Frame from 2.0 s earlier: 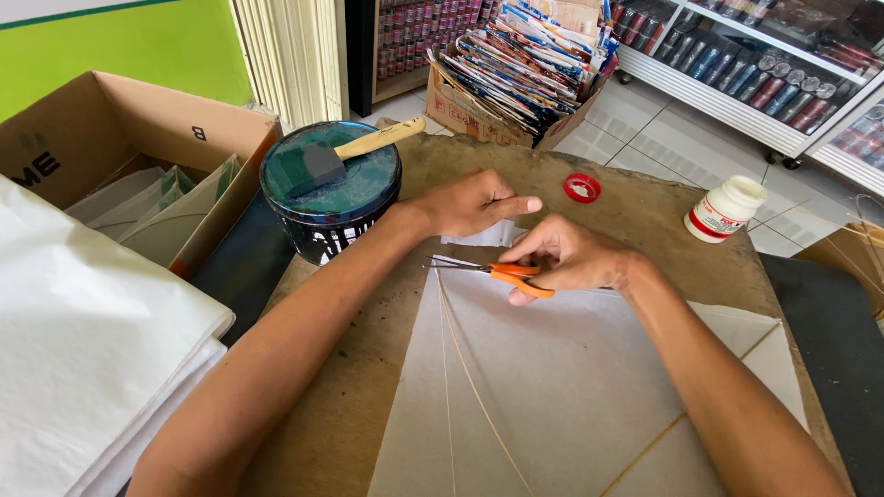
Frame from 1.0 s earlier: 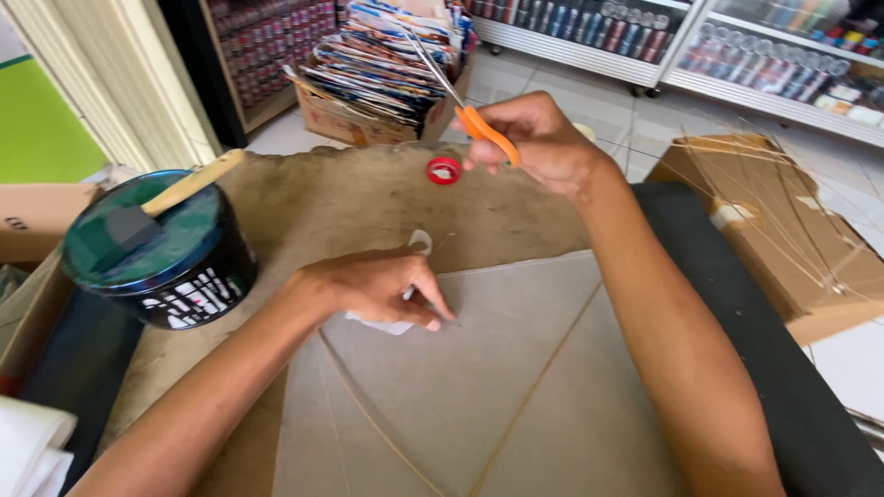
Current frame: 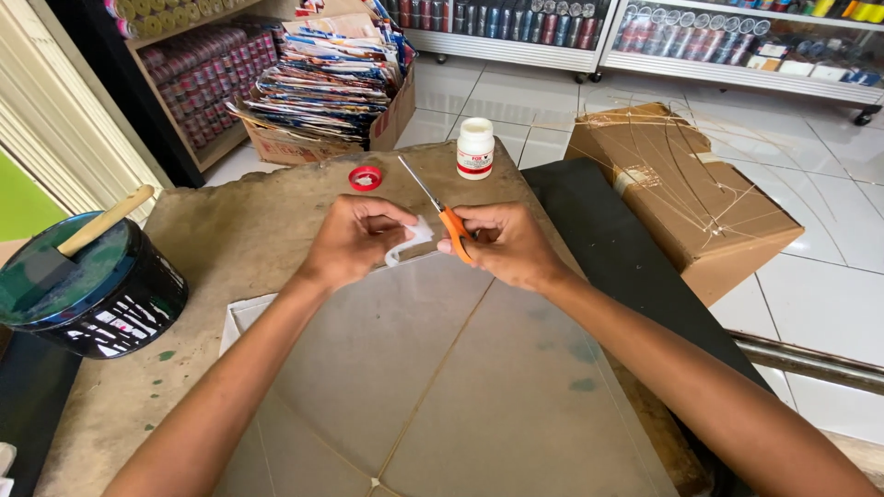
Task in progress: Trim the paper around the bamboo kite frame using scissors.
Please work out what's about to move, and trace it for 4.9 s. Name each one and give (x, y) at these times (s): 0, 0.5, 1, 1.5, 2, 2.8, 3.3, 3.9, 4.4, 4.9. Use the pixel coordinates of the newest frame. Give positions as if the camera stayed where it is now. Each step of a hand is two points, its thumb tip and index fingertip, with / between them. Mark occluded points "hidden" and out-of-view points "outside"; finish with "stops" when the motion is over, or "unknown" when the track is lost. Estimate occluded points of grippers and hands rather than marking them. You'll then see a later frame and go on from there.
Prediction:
orange-handled scissors: (443, 211) (466, 168) (469, 153) (478, 149) (502, 135) (499, 144) (518, 133) (569, 114) (547, 157) (552, 157)
thin white paper strip: (412, 239) (443, 235) (442, 221) (473, 203) (487, 191) (491, 193) (500, 191) (547, 163) (545, 224) (545, 231)
left hand: (410, 239)/(418, 220) (450, 214)/(458, 199) (454, 187)/(465, 182) (474, 176)/(480, 171) (478, 195)/(485, 174) (488, 189)/(497, 174) (488, 180)/(506, 180) (569, 177)/(563, 147) (537, 212)/(536, 216) (543, 219)/(540, 214)
right hand: (440, 251)/(444, 210) (466, 209)/(462, 166) (466, 190)/(468, 150) (469, 188)/(469, 144) (488, 180)/(486, 145) (484, 182)/(493, 150) (499, 178)/(506, 152) (554, 152)/(565, 126) (546, 193)/(548, 177) (551, 192)/(553, 179)

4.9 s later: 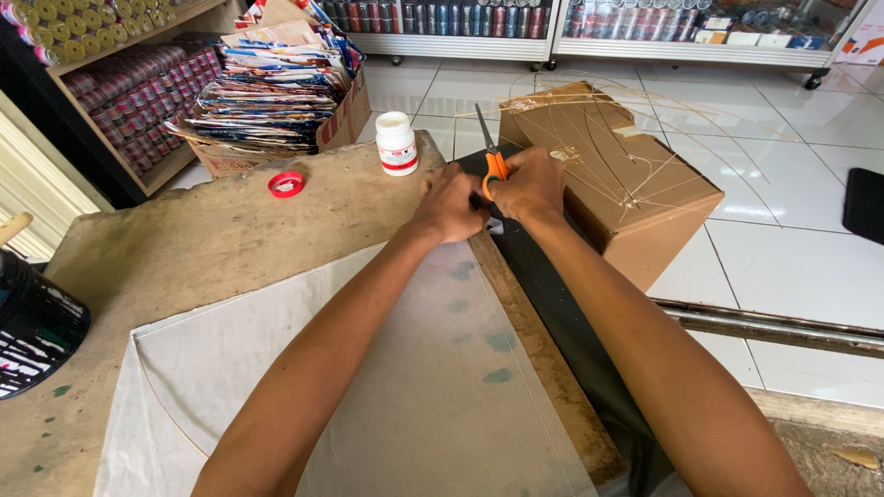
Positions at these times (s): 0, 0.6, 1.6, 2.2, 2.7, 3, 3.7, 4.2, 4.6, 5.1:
orange-handled scissors: (492, 152) (460, 169) (460, 167) (468, 166) (447, 189) (445, 198) (426, 222) (422, 223) (423, 230) (428, 230)
white paper kite with bamboo frame: (352, 387) (358, 372) (356, 375) (343, 378) (332, 382) (327, 386) (311, 387) (315, 387) (318, 381) (324, 379)
left hand: (490, 214)/(488, 210) (458, 222)/(454, 217) (453, 202)/(451, 195) (435, 206)/(444, 182) (417, 196)/(421, 172) (401, 200)/(402, 175) (348, 192)/(347, 168) (342, 196)/(338, 172) (334, 191)/(326, 169) (332, 193)/(324, 172)
right hand: (494, 187)/(496, 174) (468, 198)/(477, 173) (465, 201)/(461, 177) (454, 195)/(465, 183) (440, 218)/(446, 206) (440, 229)/(444, 214) (429, 264)/(431, 230) (425, 261)/(426, 231) (428, 270)/(429, 234) (431, 270)/(431, 237)

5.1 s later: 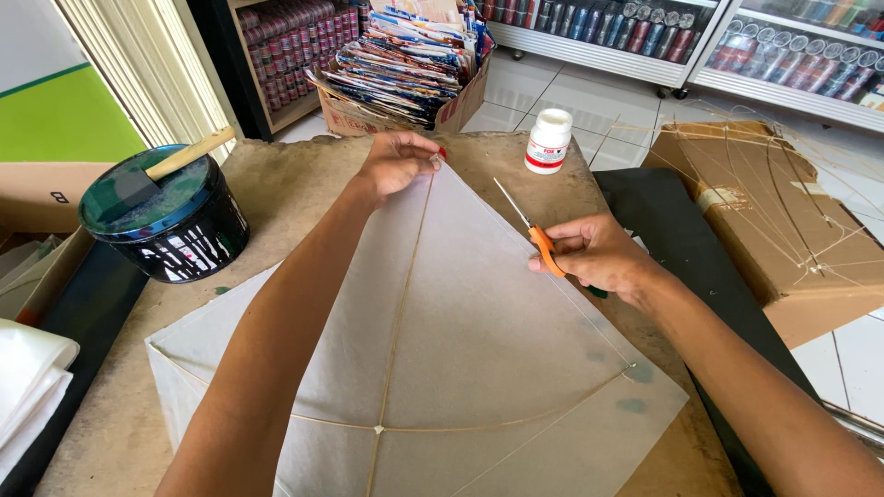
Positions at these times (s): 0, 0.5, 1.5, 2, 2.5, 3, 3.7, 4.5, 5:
orange-handled scissors: (533, 229) (533, 221) (512, 189) (543, 218) (533, 201) (556, 193) (553, 213) (580, 191) (583, 191)
white paper kite with bamboo frame: (396, 342) (440, 361) (437, 359) (440, 352) (450, 353) (458, 362) (458, 363) (451, 364) (448, 364)
left hand: (442, 169)/(440, 147) (416, 179)/(419, 167) (436, 214)/(430, 216) (424, 210)/(422, 211) (408, 221)/(407, 223) (395, 225)/(397, 225) (465, 230)/(452, 222) (460, 236)/(460, 228) (513, 235)/(512, 222)
right hand: (528, 269)/(532, 236) (528, 258)/(534, 229) (503, 218)/(514, 187) (544, 251)/(539, 217) (540, 230)/(539, 196) (562, 222)/(562, 189) (559, 246)/(562, 208) (565, 220)/(579, 189) (577, 223)/(586, 191)

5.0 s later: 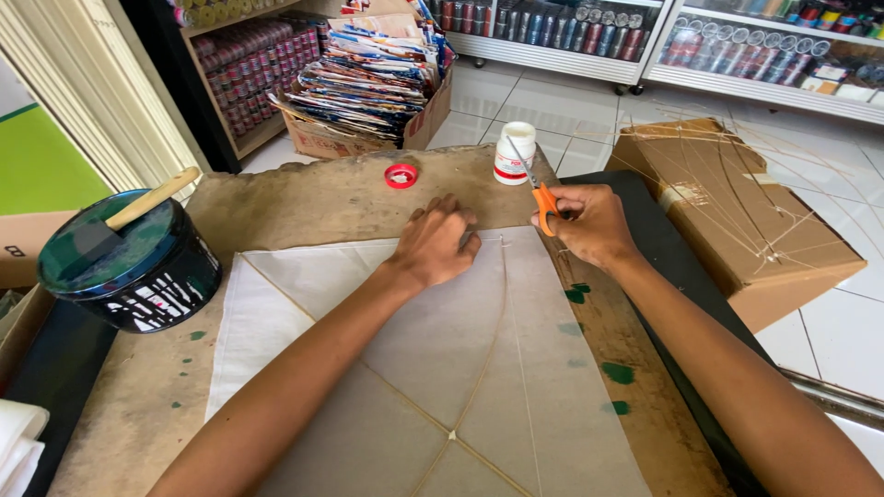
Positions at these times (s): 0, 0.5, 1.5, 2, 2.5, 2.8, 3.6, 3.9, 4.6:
orange-handled scissors: (537, 189) (534, 191) (549, 185) (551, 183) (546, 187) (548, 187) (555, 177) (554, 178) (536, 187)
white paper kite with bamboo frame: (421, 373) (416, 359) (424, 353) stops
left hand: (474, 238)/(473, 225) (496, 221)/(497, 218) (500, 226)/(501, 219) (496, 226)/(498, 219) (500, 225)/(520, 210) (505, 227)/(520, 215) (508, 225)/(518, 215) (507, 222)/(525, 207) (513, 216)/(515, 208)

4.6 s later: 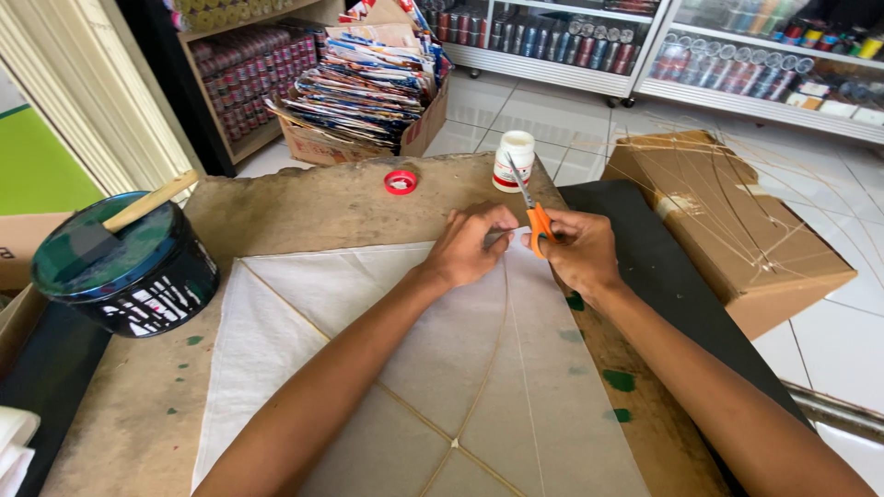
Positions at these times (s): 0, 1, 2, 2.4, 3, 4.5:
orange-handled scissors: (533, 208) (544, 200) (575, 221) (570, 237) (529, 201) (555, 209)
white paper kite with bamboo frame: (421, 373) (411, 379) (374, 367) (366, 374) (373, 369) (392, 371)
left hand: (511, 238)/(512, 229) (499, 238)/(511, 230) (481, 238)/(489, 234) (488, 237)/(495, 235) (487, 227)/(493, 226) (492, 236)/(500, 236)
right hand: (528, 241)/(536, 203) (537, 240)/(542, 206) (594, 259)/(576, 225) (584, 276)/(577, 249) (535, 242)/(529, 218) (578, 241)/(561, 211)

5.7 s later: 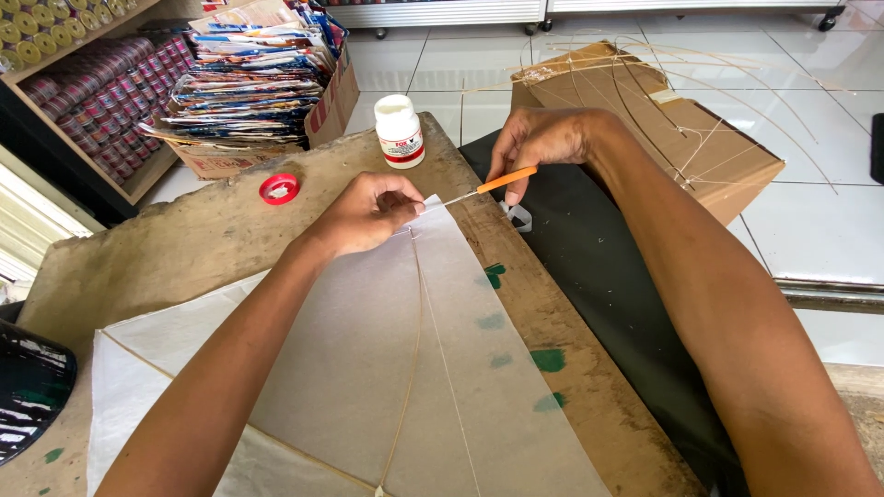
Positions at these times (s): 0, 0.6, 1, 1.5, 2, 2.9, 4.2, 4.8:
left hand: (414, 214)/(424, 209) (427, 209)/(435, 208) (432, 203)/(438, 203) (435, 204)/(439, 205) (434, 196)/(438, 203) stops

